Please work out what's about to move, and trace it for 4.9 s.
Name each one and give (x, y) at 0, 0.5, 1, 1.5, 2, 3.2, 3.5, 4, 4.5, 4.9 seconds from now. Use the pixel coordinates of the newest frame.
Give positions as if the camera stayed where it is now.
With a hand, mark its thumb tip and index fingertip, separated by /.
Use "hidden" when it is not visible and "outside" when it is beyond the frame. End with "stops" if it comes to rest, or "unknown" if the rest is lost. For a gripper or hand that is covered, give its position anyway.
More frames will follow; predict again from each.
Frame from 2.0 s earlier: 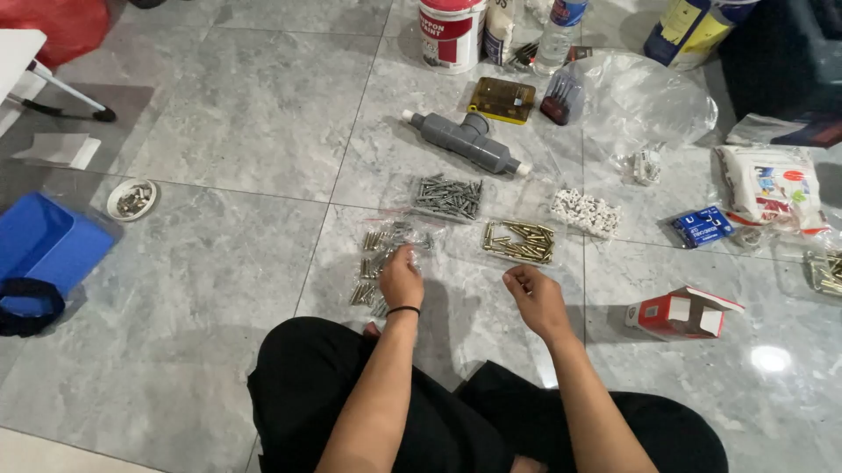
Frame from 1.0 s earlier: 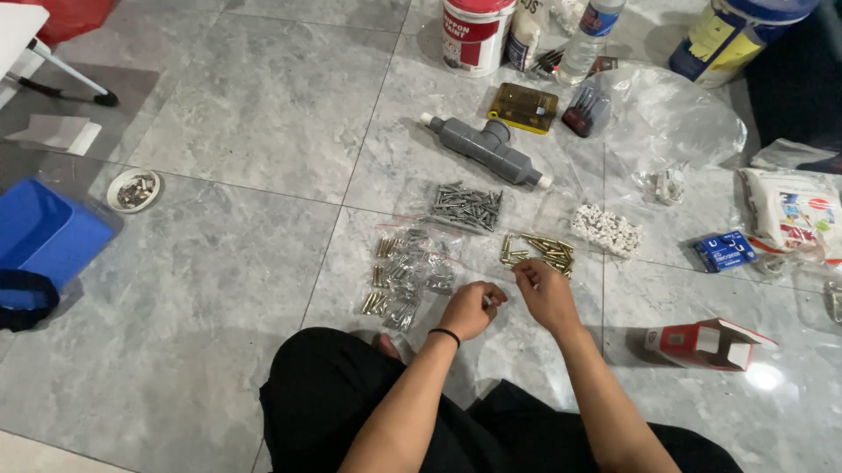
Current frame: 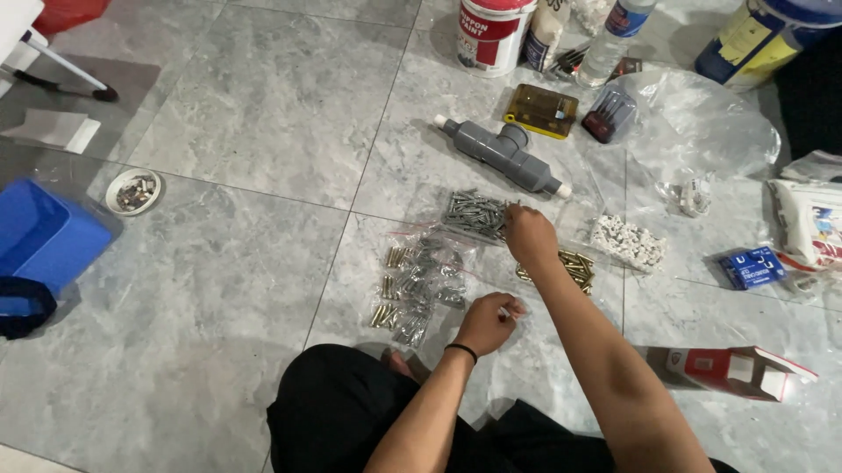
gray wall plug: hidden (541, 271) (538, 318) (535, 315) (539, 317) (520, 352) (520, 345) stops
left hand: (510, 319)/(519, 314) (514, 315)/(522, 305) (528, 321)/(532, 315) (526, 318)/(528, 318) (528, 315)/(530, 318) (514, 307)/(514, 309) stops
right hand: (515, 221)/(510, 220) (547, 274)/(547, 274) (560, 318)/(548, 333) (551, 310)/(543, 333) (552, 307)/(542, 334) (518, 342)/(527, 342) (526, 321)/(538, 325) (483, 224)/(482, 220) (462, 213)/(457, 208) (489, 216)/(491, 207)

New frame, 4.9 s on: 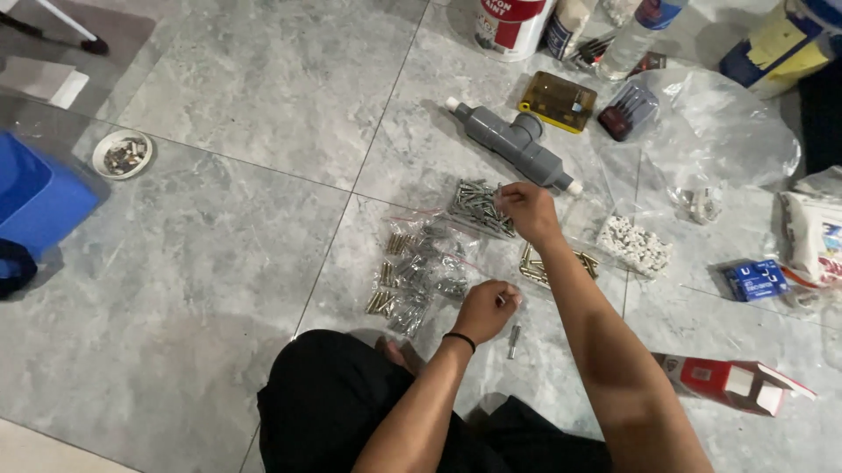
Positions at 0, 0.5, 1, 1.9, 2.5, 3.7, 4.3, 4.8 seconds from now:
gray wall plug: (500, 197) (545, 309) (534, 337) stops
gray wall plug: hidden hidden hidden hidden hidden (530, 237) (558, 327) (544, 341)
right hand: (498, 206)/(501, 196) (544, 320)/(547, 314) (532, 347)/(540, 342) (566, 318)/(561, 316) (517, 225)/(513, 220) (539, 240)/(537, 234) (556, 334)/(560, 318) (546, 342)/(546, 335)

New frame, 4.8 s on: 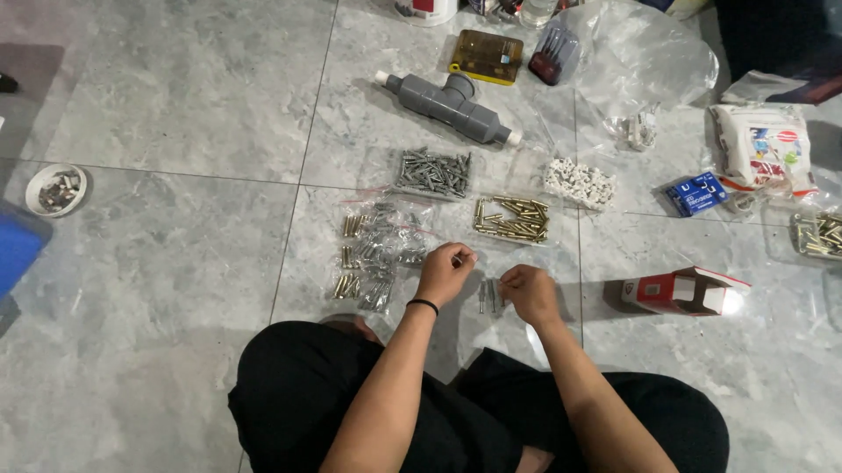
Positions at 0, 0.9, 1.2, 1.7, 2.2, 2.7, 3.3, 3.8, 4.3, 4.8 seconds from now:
gray wall plug with screw: hidden hidden hidden hidden (470, 181) (506, 282) (503, 297) stops
right hand: (503, 290)/(501, 284) (494, 254)/(496, 252) (458, 187)/(459, 184) (438, 172)/(430, 163) (470, 188)/(470, 175) (508, 275)/(512, 263) (500, 292)/(507, 285) (485, 294)/(504, 283) (485, 290)/(505, 281) (442, 178)/(444, 176)

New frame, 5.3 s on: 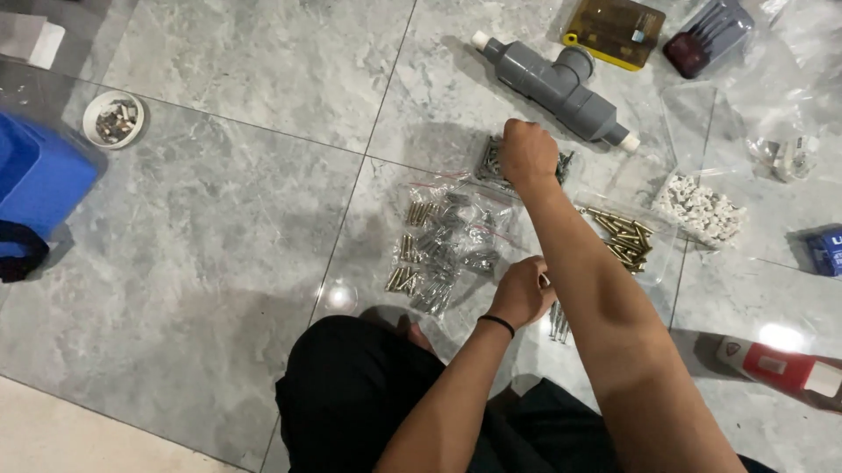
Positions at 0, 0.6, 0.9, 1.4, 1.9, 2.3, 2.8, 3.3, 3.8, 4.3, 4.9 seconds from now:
gray wall plug: (554, 315) (554, 315) (554, 315) (554, 315) (554, 315) (557, 313) (561, 310) (551, 304) (544, 313) (573, 306) (551, 278)
gray wall plug with screw: hidden (595, 294) (583, 312) (589, 309) (593, 316) (595, 321) (585, 311) stops
silver screw: hidden hidden hidden hidden hidden hidden hidden hidden hidden (595, 317) (630, 292)
left hand: (556, 285)/(555, 287) (560, 277)/(562, 278) (559, 287)/(561, 291) (561, 324)/(559, 328) (562, 347)/(560, 347) (575, 350)/(573, 354) (561, 321)/(570, 313) (549, 308)/(550, 305) (540, 326)/(542, 323) (581, 328)/(580, 318) (548, 282)/(549, 291)
right hand: (515, 143)/(515, 145) (596, 303)/(595, 305) (592, 327)/(596, 326) (607, 324)/(602, 328) (607, 345)/(604, 348) (613, 344)/(603, 345) (605, 326)/(598, 330) (612, 321)/(604, 325) (609, 328)/(601, 329) (609, 313)/(589, 327) (637, 308)/(633, 298)

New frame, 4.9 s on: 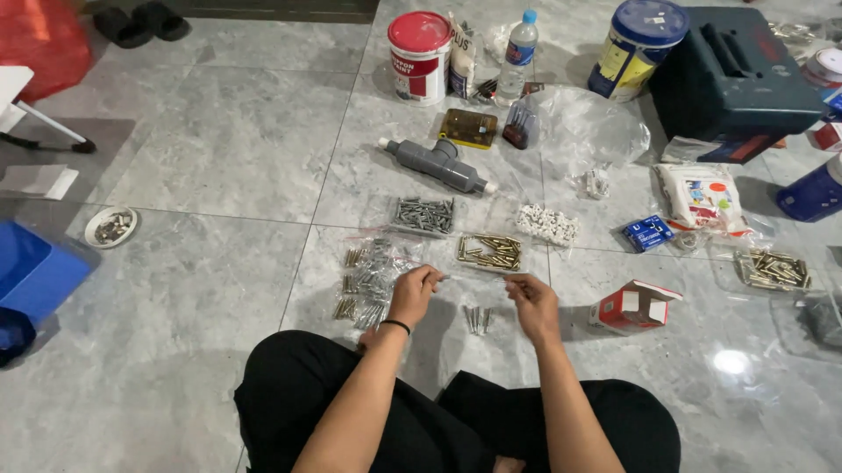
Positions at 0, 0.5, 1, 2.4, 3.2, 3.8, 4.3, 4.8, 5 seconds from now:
gray wall plug: (467, 314) (467, 314) (467, 314) (466, 316) (464, 307) (442, 293) (445, 287) (452, 286) (453, 287)
silver screw: (503, 277) (499, 280) (493, 286) (492, 295) stops
silver screw: hidden hidden hidden (480, 320) (491, 309) (503, 301) (498, 298) hidden hidden
left hand: (436, 274)/(440, 283) (444, 278)/(446, 273) (447, 283)/(449, 282) (460, 324)/(459, 320) (456, 299)/(456, 308) (442, 300)/(443, 296) (445, 291)/(450, 288) (449, 292)/(449, 290) (452, 293)/(452, 289)
right hand: (508, 286)/(504, 280) (507, 288)/(503, 281) (497, 294)/(496, 289) (488, 313)/(483, 332) (496, 307)/(493, 307) (509, 306)/(508, 303) (502, 303)/(499, 298) stops

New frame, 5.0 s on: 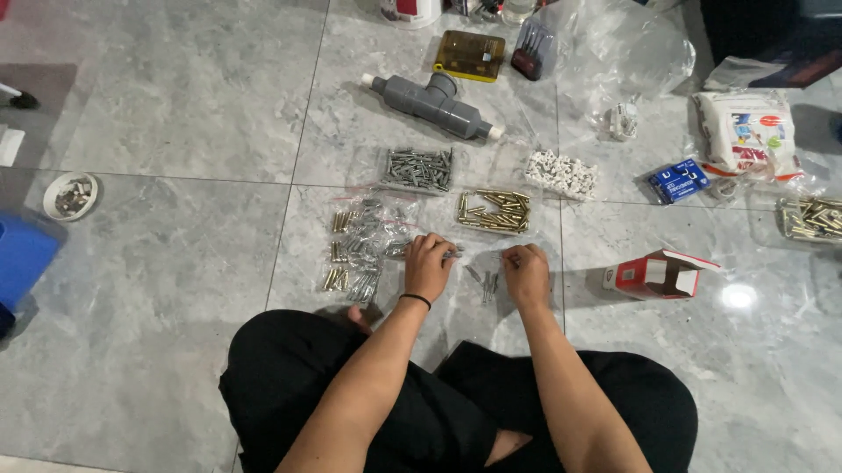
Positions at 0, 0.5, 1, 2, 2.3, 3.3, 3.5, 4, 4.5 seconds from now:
gray wall plug: (474, 275) (471, 281) (482, 279) (479, 280) (480, 281) (451, 269) (459, 276) stops
silver screw: hidden hidden hidden (491, 290) (490, 291) (525, 272) (512, 270) (493, 272) (496, 265)
left hand: (453, 259)/(453, 255) (466, 291)/(472, 284) (476, 299)/(478, 297) (471, 290)/(468, 306) (466, 289)/(462, 310) (452, 277)/(447, 278) (448, 287)/(447, 284) stops
right hand: (507, 263)/(505, 259) (504, 266)/(506, 261) (489, 280)/(489, 300) (497, 296)/(494, 293) (500, 293)/(495, 290) (527, 276)/(526, 273) (522, 277)/(516, 269) (502, 284)/(500, 280) (499, 280)/(498, 279)

